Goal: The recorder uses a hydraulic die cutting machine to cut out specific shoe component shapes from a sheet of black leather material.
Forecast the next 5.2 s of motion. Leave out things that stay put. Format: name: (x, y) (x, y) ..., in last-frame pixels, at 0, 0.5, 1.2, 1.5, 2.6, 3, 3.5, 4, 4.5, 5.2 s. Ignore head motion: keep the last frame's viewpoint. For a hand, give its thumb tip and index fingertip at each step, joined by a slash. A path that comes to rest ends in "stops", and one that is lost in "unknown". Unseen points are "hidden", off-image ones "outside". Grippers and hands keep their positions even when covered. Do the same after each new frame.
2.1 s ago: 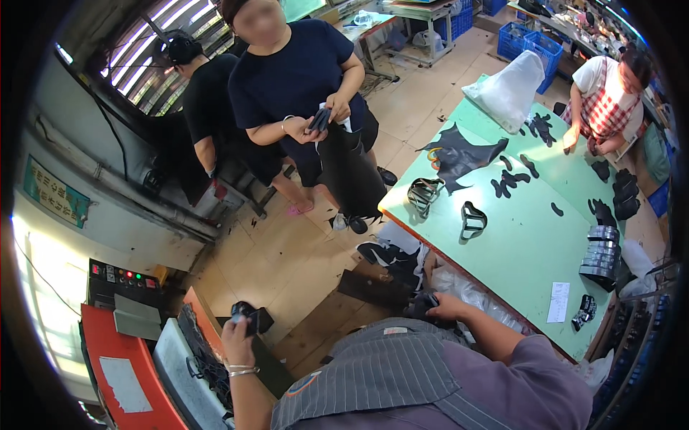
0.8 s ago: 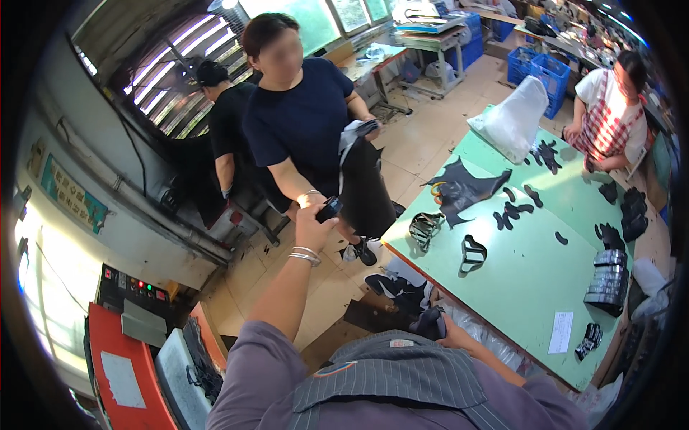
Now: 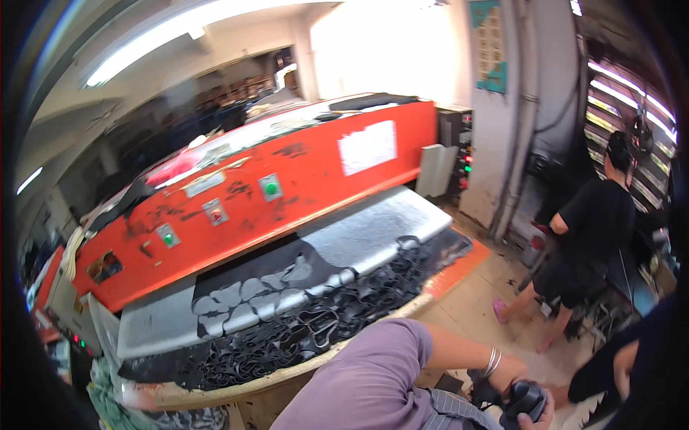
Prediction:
folded black leather offcut: (524, 402) (230, 85) hidden hidden hidden hidden hidden hidden hidden hidden
small curved steel cutting die: hidden hidden (300, 338) (300, 338) (299, 328) (341, 256) (331, 274) (335, 274) (330, 275) hidden
left hand: (497, 406)/(519, 391) (236, 86)/(233, 87) (209, 279)/(198, 273) (257, 358)/(240, 351) (280, 301)/(278, 296) (321, 293)/(321, 283) (321, 297)/(321, 285) (323, 295)/(321, 287) (301, 293)/(298, 284) (219, 322)/(213, 319)
right hand: (524, 415)/(545, 393) (474, 326)/(476, 313) (413, 292)/(409, 281) (361, 268)/(365, 260) (311, 327)/(298, 317) (341, 270)/(351, 246) (345, 278)/(334, 267) (347, 281)/(339, 263) (346, 278)/(342, 252) (326, 291)/(336, 277)

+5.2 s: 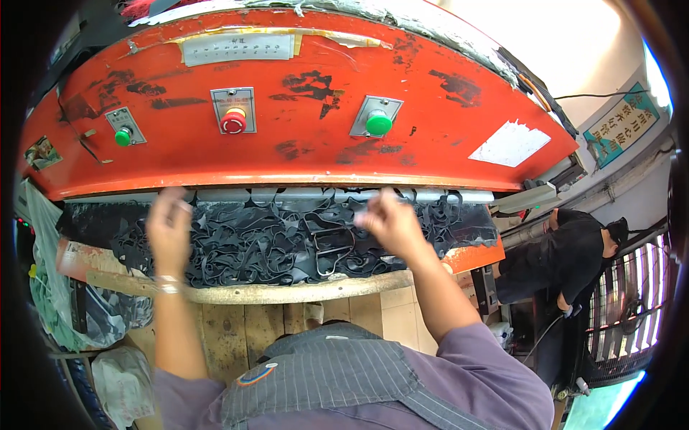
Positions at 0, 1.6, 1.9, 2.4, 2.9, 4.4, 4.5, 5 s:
small curved steel cutting die: hidden (369, 176) (369, 177) (373, 168) hidden (359, 160) (359, 160) (361, 165)
left hand: (186, 207)/(178, 199) (350, 198)/(350, 188) (352, 197)/(349, 188) (168, 128)/(139, 127) (258, 277)/(256, 275) (283, 290)/(274, 294) (264, 272)/(259, 276) (132, 129)/(117, 114)
right hand: (356, 220)/(373, 207) (375, 194)/(373, 169) (375, 193)/(373, 170) (367, 148)/(384, 122) (354, 294)/(358, 273) (358, 177)/(364, 154) (359, 177)/(366, 151) (348, 102)/(363, 93)

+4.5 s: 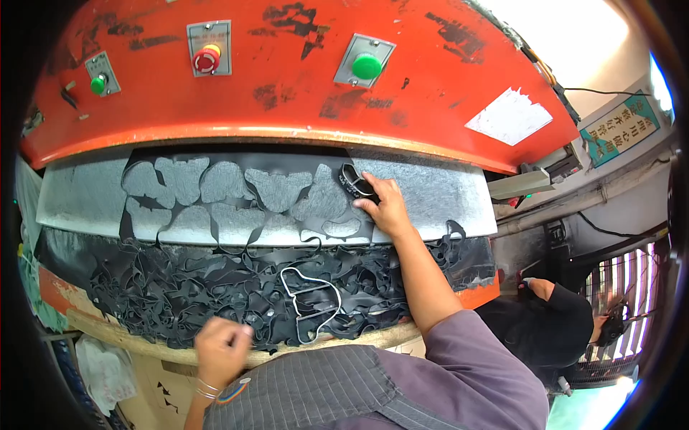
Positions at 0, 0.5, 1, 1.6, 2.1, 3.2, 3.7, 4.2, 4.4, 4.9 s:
small curved steel cutting die: (356, 182) (366, 216) (372, 199) (376, 185) (286, 349) hidden hidden hidden hidden hidden
black leather sheet with cutouts: (245, 167) (245, 167) (245, 167) (245, 167) (245, 167) (245, 167) (245, 167) (243, 194) (241, 180) (257, 184)
sliding press table with grey cutting board: (269, 246) (269, 246) (231, 243) (218, 250) (201, 250) stops
left hand: (241, 330)/(235, 334) (72, 155)/(59, 134) (270, 369)/(262, 366) (293, 377)/(283, 370) (284, 361)/(246, 325) outside outside (192, 284)/(174, 269) (181, 269)/(164, 253) (142, 307)/(143, 303)
right hand: (355, 204)/(367, 171) (354, 124)/(379, 111) (369, 187)/(380, 180) (372, 196)/(381, 180) (307, 348)/(289, 317) unknown

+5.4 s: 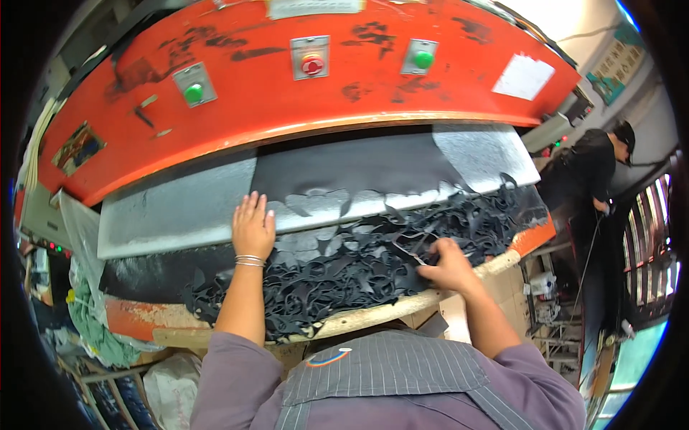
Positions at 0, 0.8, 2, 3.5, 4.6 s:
large three-section steel cutting die: (418, 248) (269, 175) (276, 187) (265, 196) (329, 174)
left hand: (269, 213)/(262, 197) (262, 215)/(234, 191) (252, 212)/(238, 198) (267, 241)/(256, 220) (305, 200)/(286, 171)
right hand: (424, 269)/(436, 251) (301, 186)/(306, 181) (317, 188)/(326, 156) (255, 192)/(253, 190) (344, 199)/(349, 168)

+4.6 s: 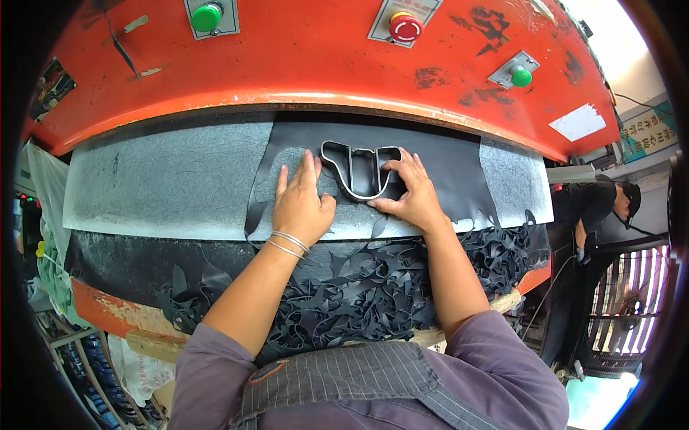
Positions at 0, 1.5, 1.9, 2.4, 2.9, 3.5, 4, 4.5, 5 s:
large three-section steel cutting die: (362, 170) (353, 210) (360, 179) (407, 174) (412, 181) (408, 183) (408, 183) (408, 183) (377, 183)
black leather sheet with cutouts: (377, 167) (381, 232) (398, 149) (398, 149) (398, 149) (398, 149) (398, 149) (431, 239) (503, 194)
sliding press table with grey cutting board: (318, 240) (321, 243) (365, 235) (365, 235) (365, 235) (365, 235) (365, 235) (383, 231) (400, 238)
left hand: (324, 195)/(304, 152) (331, 357)/(320, 353) (341, 237)/(332, 203) (371, 212)/(367, 173) (372, 216)/(372, 175) (302, 161)/(287, 130) (356, 324)/(344, 325) (387, 341)/(382, 336) (381, 240)/(374, 206)
right hand: (372, 203)/(386, 166) (354, 347)/(356, 336) (339, 170)/(330, 169) (432, 177)/(437, 176) (431, 216)/(441, 184) (477, 197)/(501, 165) (431, 315)/(444, 290) (397, 341)/(400, 331) (391, 181)/(384, 176)

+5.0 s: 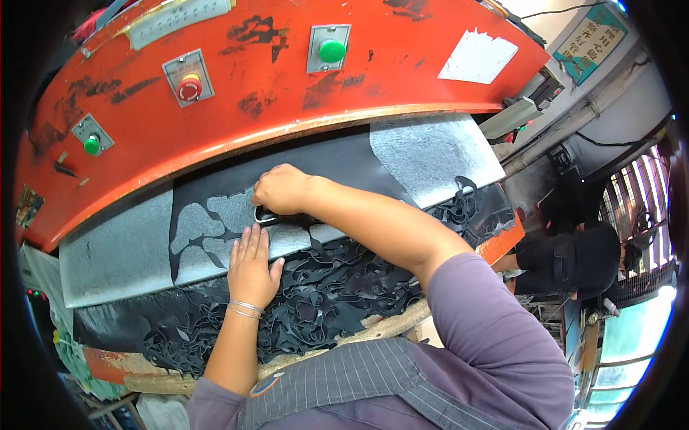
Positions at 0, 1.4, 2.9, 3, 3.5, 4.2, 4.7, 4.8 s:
large three-section steel cutting die: (274, 209) (350, 192) (349, 191) (349, 191) (363, 238) (378, 278) (195, 233) (197, 233)
black leather sheet with cutouts: (296, 172) (296, 172) (279, 240) (283, 209) (282, 180) (259, 202) stops
sliding press table with grey cutting board: (296, 253) (296, 253) (280, 228) (281, 256) stops
left hand: (278, 260)/(262, 231) (323, 225)/(299, 187) (304, 357)/(297, 353) (229, 299)/(222, 296) (175, 267)/(169, 273) (186, 272)/(180, 259) (184, 276)/(153, 255) (185, 277)/(156, 255)
right hand: (271, 204)/(267, 201) (368, 221)/(375, 178) (353, 344)/(352, 325) (339, 271)/(347, 229) (369, 267)/(349, 256) (372, 307)/(364, 260) (202, 249)/(176, 222) (205, 251)/(181, 216)

